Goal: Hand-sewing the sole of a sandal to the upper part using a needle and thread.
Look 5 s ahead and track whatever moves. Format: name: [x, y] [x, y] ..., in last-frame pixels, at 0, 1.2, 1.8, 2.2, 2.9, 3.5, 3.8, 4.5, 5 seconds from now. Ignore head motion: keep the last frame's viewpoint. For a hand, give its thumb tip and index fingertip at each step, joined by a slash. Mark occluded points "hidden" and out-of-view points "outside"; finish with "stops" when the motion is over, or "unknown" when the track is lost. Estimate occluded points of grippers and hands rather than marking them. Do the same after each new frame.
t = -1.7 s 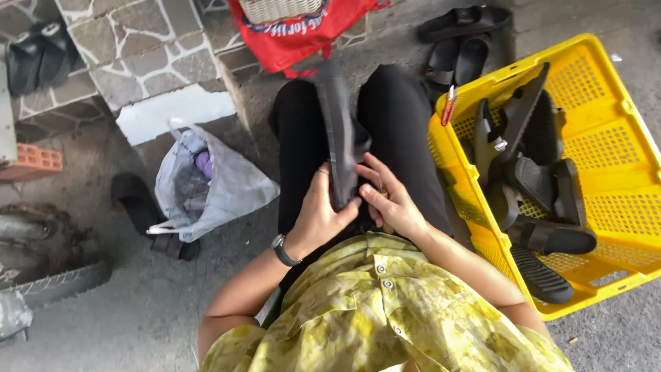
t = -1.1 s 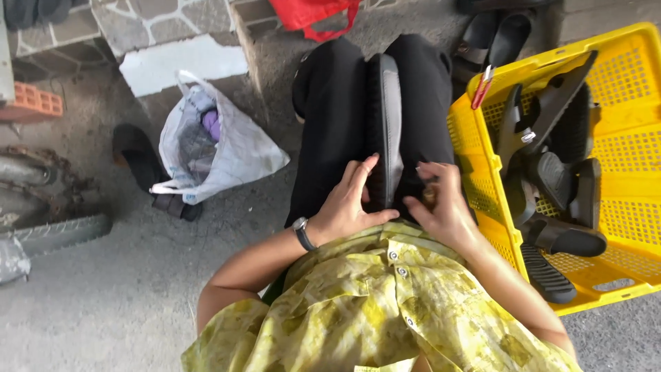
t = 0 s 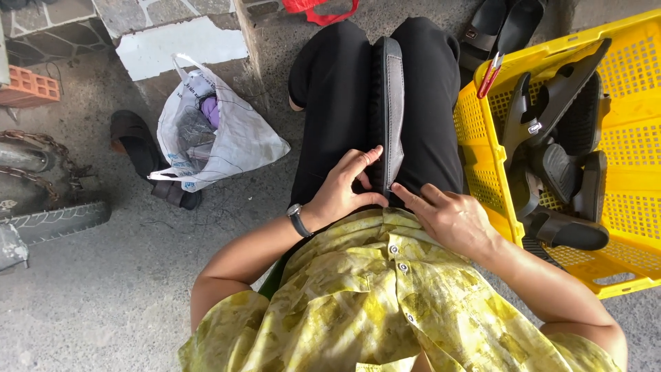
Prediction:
sewing awl needle: [401, 196] [397, 187] [470, 178] [462, 185] [440, 204] [400, 184] [401, 183] [400, 186] [405, 182]
thin black thread: hidden [377, 182] [417, 179] [417, 182] [452, 178] [460, 175] [460, 175] [460, 175] [384, 181]
left hand: [390, 204]/[382, 144] [372, 185]/[379, 177] [375, 194]/[379, 173] [361, 186]/[359, 187] [404, 201]/[396, 141] [390, 197]/[378, 141] [388, 198]/[381, 143] [391, 204]/[382, 143] [393, 197]/[378, 172]
right hand: [413, 205]/[397, 185] [404, 195]/[402, 185] [487, 190]/[461, 163] outside [451, 216]/[433, 182] [415, 193]/[392, 175] [420, 193]/[395, 174] [415, 199]/[395, 179] [411, 192]/[409, 177]

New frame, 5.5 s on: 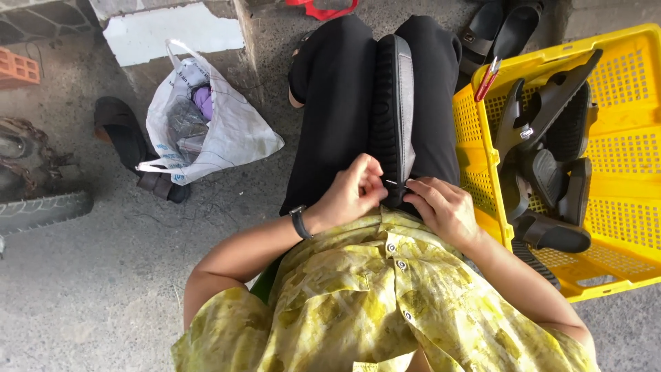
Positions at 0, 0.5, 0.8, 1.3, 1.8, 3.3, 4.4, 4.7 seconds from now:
black sandal with gray strap: [395, 119] [387, 106] [389, 108] [389, 111] [378, 126] [379, 121] [383, 120] [384, 120]
sewing awl needle: [404, 185] [440, 193] [429, 195] [450, 209] hidden [414, 199] [386, 191] [403, 196]
thin black thread: [383, 181] [418, 183] [406, 187] [429, 179] hidden [366, 188] [364, 181] [380, 191]
left hand: [383, 193]/[380, 173] [398, 191]/[408, 173] [399, 199]/[392, 198] [408, 209]/[407, 143] [385, 204]/[396, 161] [367, 192]/[345, 179] [378, 201]/[362, 177] [370, 196]/[378, 191]
right hand: [406, 195]/[407, 182] [458, 211]/[431, 188] [414, 202]/[412, 190] [459, 208]/[454, 207] [628, 157]/[618, 146] [399, 209]/[390, 182] [391, 198]/[387, 188] [394, 205]/[397, 185]

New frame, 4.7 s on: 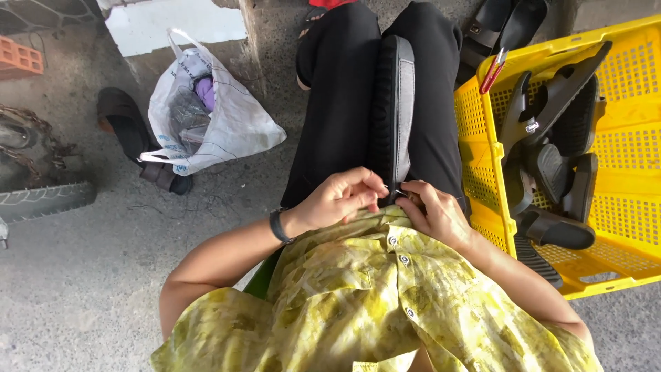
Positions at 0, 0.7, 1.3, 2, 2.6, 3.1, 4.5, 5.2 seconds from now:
sewing awl needle: [409, 195] [420, 210] [423, 205] [426, 198] [408, 185] [396, 182] hidden [424, 184]
thin black thread: [389, 191] [423, 198] [426, 197] [446, 151] [446, 151] [446, 151] [441, 175] [422, 193]
left hand: [376, 195]/[384, 190] [399, 198]/[401, 197] [383, 201]/[370, 177] [380, 195]/[366, 176] [384, 194]/[383, 158] [394, 193]/[389, 162] [394, 209]/[396, 203] [396, 209]/[394, 204]
right hand: [400, 205]/[404, 184] [428, 216]/[418, 203] [559, 175]/[545, 164] [410, 197]/[402, 186] [420, 193]/[398, 177] [401, 194]/[394, 181] [456, 209]/[442, 192] [431, 199]/[425, 195]

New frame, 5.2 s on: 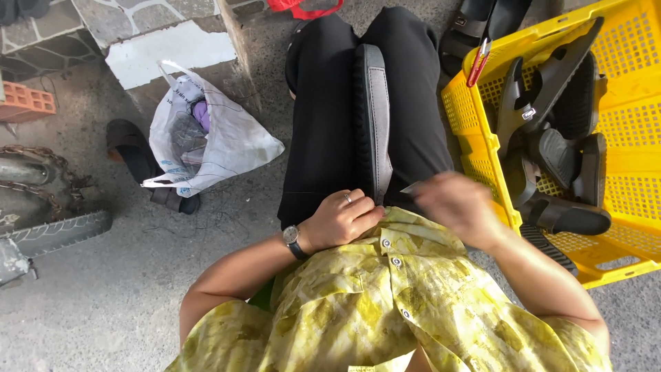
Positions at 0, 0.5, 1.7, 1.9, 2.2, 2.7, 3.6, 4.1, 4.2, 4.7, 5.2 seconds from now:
sewing awl needle: [413, 188] [408, 183] [404, 187] [403, 187] [390, 191] [396, 194] [406, 202] [413, 204] [415, 204] [422, 205] [395, 188]
thin black thread: [393, 202] [393, 196] [310, 159] [310, 160] [306, 163] [371, 193] [392, 200] [402, 197] [405, 197] [361, 183] [344, 176]
left hand: [383, 217]/[383, 211] [376, 211]/[356, 185] [377, 205]/[368, 160] [374, 204]/[367, 164] [375, 204]/[368, 166] [365, 200]/[375, 201] [389, 202]/[395, 199] [380, 204]/[377, 198] [375, 205]/[365, 175] [343, 164]/[367, 169] [328, 145]/[331, 156]
right hand: [422, 203]/[415, 199] [416, 196]/[406, 172] [411, 194]/[387, 184] [411, 193]/[385, 184] [404, 206]/[385, 188] [395, 202]/[391, 185] [419, 207]/[409, 198] [637, 124]/[617, 123] [585, 157]/[575, 142] [404, 211]/[398, 202] [401, 195]/[387, 181]

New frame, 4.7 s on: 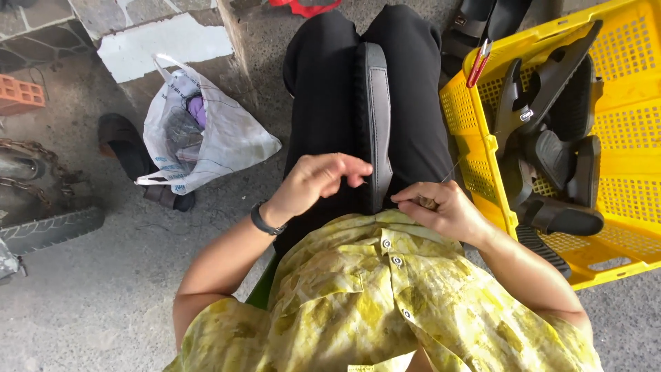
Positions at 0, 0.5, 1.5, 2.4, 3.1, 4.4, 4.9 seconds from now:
sewing awl needle: [421, 203] [395, 186] [386, 183] [411, 209] [398, 188] [409, 179] [422, 193]
thin black thread: [366, 180] [347, 172] [364, 178] [395, 199] [384, 200] [384, 192] [360, 181]
left hand: [343, 160]/[368, 166] [328, 141]/[330, 152] [381, 196]/[352, 188] [385, 191]/[391, 191] [386, 203]/[378, 206] [366, 198]/[360, 211] [370, 193]/[356, 178]
right hand: [404, 208]/[398, 199] [401, 193]/[387, 178] [393, 194]/[389, 182] [424, 211]/[401, 203] [410, 196]/[404, 187] [415, 195]/[406, 159] [403, 203]/[399, 197]

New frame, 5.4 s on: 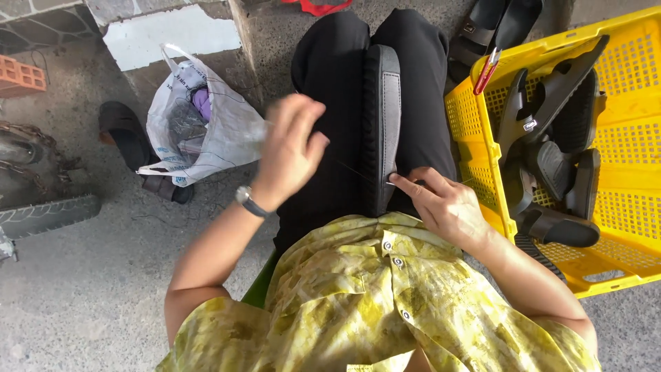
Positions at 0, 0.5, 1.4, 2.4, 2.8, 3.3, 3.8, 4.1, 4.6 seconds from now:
sewing awl needle: [405, 183] [395, 182] [381, 186] [402, 199] [411, 204] [408, 191] [406, 182] [391, 181] [394, 186]
thin black thread: [347, 167] [304, 150] [368, 181] [388, 189] [361, 182] [353, 178] [362, 181] [368, 183] [379, 187]
left hand: [326, 131]/[327, 107] [377, 199]/[370, 159] [367, 192]/[364, 173] [380, 214]/[377, 203] [348, 173]/[362, 185] [371, 199]/[343, 175] [374, 196]/[369, 154] [375, 194]/[368, 155] [358, 188]/[375, 186]
right hand: [415, 190]/[393, 177] [409, 193]/[392, 182] [391, 198]/[387, 185] [602, 123]/[595, 119] [401, 212]/[400, 192] [392, 197]/[392, 185] [412, 188]/[388, 176] [403, 192]/[388, 180] [393, 194]/[391, 177]

